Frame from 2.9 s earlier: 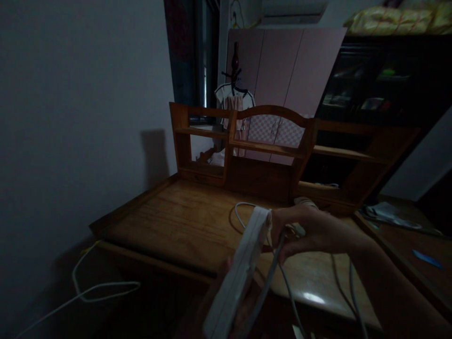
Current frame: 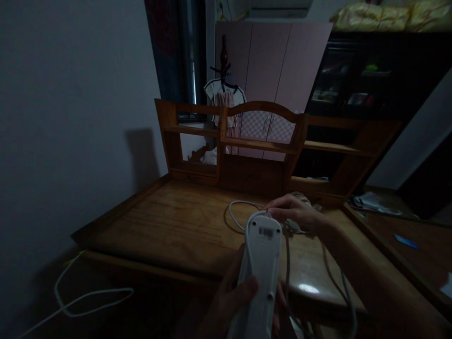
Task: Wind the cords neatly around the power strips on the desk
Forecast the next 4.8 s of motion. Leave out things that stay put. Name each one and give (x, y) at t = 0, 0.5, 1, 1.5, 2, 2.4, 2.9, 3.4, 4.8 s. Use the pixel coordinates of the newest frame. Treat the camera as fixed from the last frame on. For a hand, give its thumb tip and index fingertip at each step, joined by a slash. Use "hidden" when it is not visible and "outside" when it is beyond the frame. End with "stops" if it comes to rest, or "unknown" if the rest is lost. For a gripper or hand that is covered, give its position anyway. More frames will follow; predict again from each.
white power strip with blue sockets and gray cord: (259, 279) (240, 257) (243, 246) (304, 324) (258, 280) (242, 265) (246, 262) (258, 257) (249, 273)
left hand: (257, 276)/(262, 245) (247, 248)/(233, 226) (249, 251)/(239, 226) outside/(297, 307) (261, 272)/(248, 241) (245, 247)/(229, 233) (253, 256)/(228, 228) (267, 273)/(234, 233) unknown
right hand: (268, 215)/(262, 217) (269, 248)/(251, 229) (283, 267)/(268, 266) (292, 278)/(277, 272) (267, 237)/(268, 245) (276, 249)/(268, 245) (273, 259)/(263, 235) (284, 260)/(278, 224) (273, 243)/(264, 239)

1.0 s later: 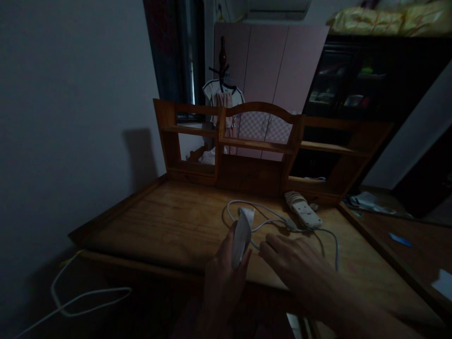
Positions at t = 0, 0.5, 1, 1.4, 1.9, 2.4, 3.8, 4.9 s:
white power strip with blue sockets and gray cord: (241, 243) (298, 315) (254, 275) (240, 261) (243, 258) (255, 254) (247, 269) (255, 267)
left hand: (246, 248)/(237, 225) outside/(292, 300) (258, 267)/(246, 239) (242, 244)/(227, 231) (250, 253)/(226, 226) (264, 269)/(232, 231) unknown
right hand: (279, 263)/(264, 262) (286, 271)/(273, 266) (263, 234)/(265, 242) (273, 246)/(265, 243) (269, 255)/(260, 233) (280, 256)/(274, 222) (269, 240)/(261, 236) (266, 275)/(266, 270)

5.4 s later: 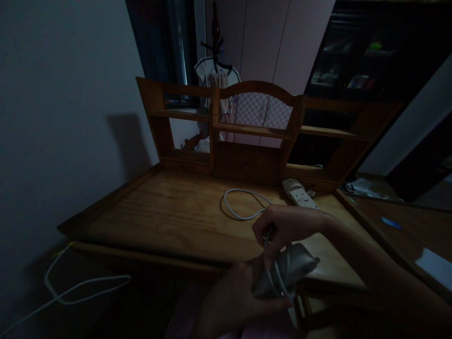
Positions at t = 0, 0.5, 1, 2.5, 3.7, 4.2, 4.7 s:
white power strip with blue sockets and gray cord: (282, 271) (257, 263) (244, 253) (238, 244) (321, 293) (285, 272) (262, 259)
left hand: (292, 307)/(288, 265) (254, 255)/(256, 234) (239, 227)/(246, 231) (238, 229)/(236, 220) outside/(317, 278) unknown
right hand: (268, 264)/(267, 250) (262, 226)/(266, 233) (275, 245)/(263, 244) (285, 261)/(273, 263) (284, 259)/(275, 245) unknown

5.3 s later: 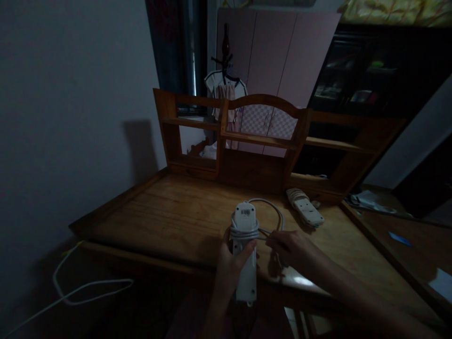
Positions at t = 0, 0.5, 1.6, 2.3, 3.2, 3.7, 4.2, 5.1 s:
white power strip with blue sockets and gray cord: (245, 251) (236, 245) (154, 243) (196, 270) (222, 259) (231, 254) (235, 248) (238, 243)
left hand: (255, 238)/(245, 230) (242, 234)/(234, 229) (170, 230)/(144, 226) (202, 251)/(194, 249) (215, 232)/(223, 234) (229, 231)/(237, 239) (243, 237)/(238, 233) unknown
right hand: (269, 241)/(271, 250) (272, 239)/(276, 246) (274, 195)/(278, 201) (209, 265)/(203, 266) (239, 241)/(243, 253) (259, 247)/(259, 252) (259, 247)/(259, 251) (248, 266)/(254, 249)

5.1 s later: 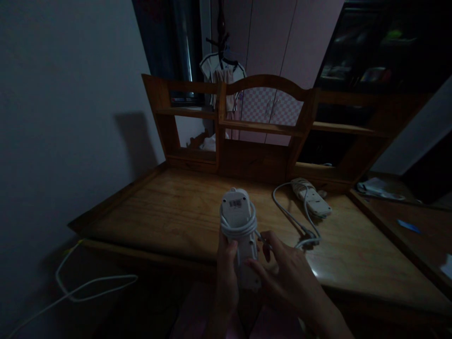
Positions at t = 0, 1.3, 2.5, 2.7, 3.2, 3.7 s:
white power strip with blue sockets and gray cord: (242, 239) (254, 235) (269, 226) (266, 228) (254, 231) (254, 236)
right hand: (252, 263)/(258, 244) (271, 255)/(266, 231) (278, 242)/(274, 230) (273, 245)/(270, 233) (289, 231)/(286, 233) (291, 250)/(278, 251)

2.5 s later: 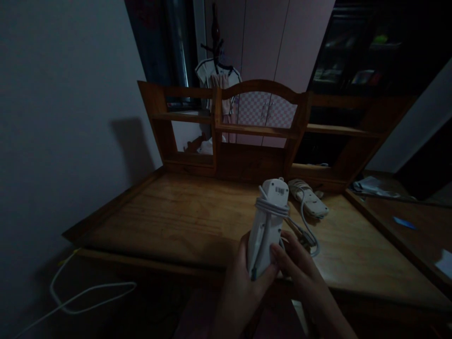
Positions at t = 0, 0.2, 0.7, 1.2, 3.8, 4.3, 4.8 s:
white power strip with blue sockets and gray cord: (267, 229) (263, 231) (253, 234) (252, 239) (297, 286) (232, 234) (209, 229)
left hand: (276, 262)/(262, 232) (275, 259)/(270, 241) (255, 251)/(250, 239) (250, 270)/(242, 228) (273, 282)/(265, 262) (243, 239)/(222, 225) (224, 231)/(214, 228)
right hand: (276, 244)/(272, 233) (271, 247)/(268, 236) (287, 233)/(284, 235) (289, 252)/(276, 253) (280, 258)/(268, 249) (240, 233)/(241, 242) (241, 227)/(243, 227)

